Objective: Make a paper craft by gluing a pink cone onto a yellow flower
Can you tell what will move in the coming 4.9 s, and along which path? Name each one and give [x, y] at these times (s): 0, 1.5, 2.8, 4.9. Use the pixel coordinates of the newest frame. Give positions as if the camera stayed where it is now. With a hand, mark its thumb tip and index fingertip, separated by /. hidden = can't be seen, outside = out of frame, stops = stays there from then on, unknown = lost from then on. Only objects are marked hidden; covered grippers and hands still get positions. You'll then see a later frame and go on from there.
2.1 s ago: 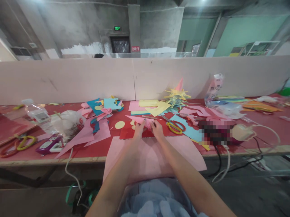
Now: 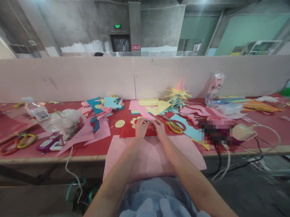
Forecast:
pink paper cone: [146, 115] [144, 117] [144, 117] [139, 118]
left hand: [149, 122]/[149, 122] [149, 122]/[149, 120] [149, 122]/[150, 123] [144, 118]/[140, 118]
right hand: [153, 120]/[152, 121] [152, 121]/[150, 121] [152, 121]/[150, 122] [148, 123]/[149, 126]

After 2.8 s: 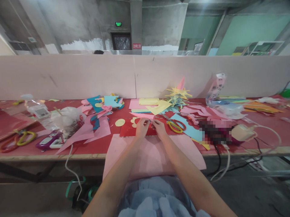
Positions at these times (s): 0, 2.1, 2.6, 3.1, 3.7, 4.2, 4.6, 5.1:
left hand: [149, 122]/[150, 122] [144, 117]/[140, 117] unknown

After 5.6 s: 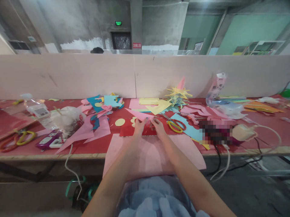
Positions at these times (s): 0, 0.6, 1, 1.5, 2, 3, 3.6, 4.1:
left hand: [147, 118]/[144, 117] [145, 117]/[144, 117] [146, 117]/[145, 118] [154, 123]/[140, 112] [152, 121]/[146, 115] [150, 119]/[145, 115] stops

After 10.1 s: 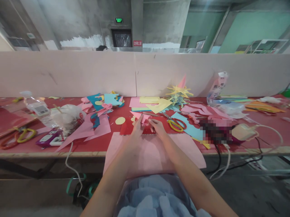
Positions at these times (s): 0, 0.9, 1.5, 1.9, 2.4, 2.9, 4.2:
pink paper cone: [141, 117] [142, 116] [142, 116] [144, 114] [148, 113] [149, 114] [141, 116]
left hand: [143, 115]/[143, 118] [145, 115]/[144, 116] [146, 116]/[145, 117] [147, 116]/[143, 113] [150, 120]/[149, 120] [150, 120]/[149, 121] [143, 114]/[143, 116]

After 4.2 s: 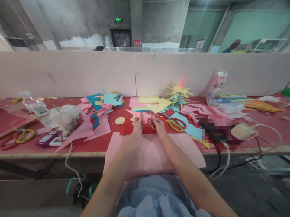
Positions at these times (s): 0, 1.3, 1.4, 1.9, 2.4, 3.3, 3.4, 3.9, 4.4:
right hand: [154, 117]/[150, 120] [150, 119]/[150, 123] [151, 119]/[150, 123] [150, 119]/[151, 124] [150, 119]/[150, 123] [150, 119]/[152, 125] [148, 121]/[151, 125] [150, 119]/[149, 125] [152, 118]/[151, 122]

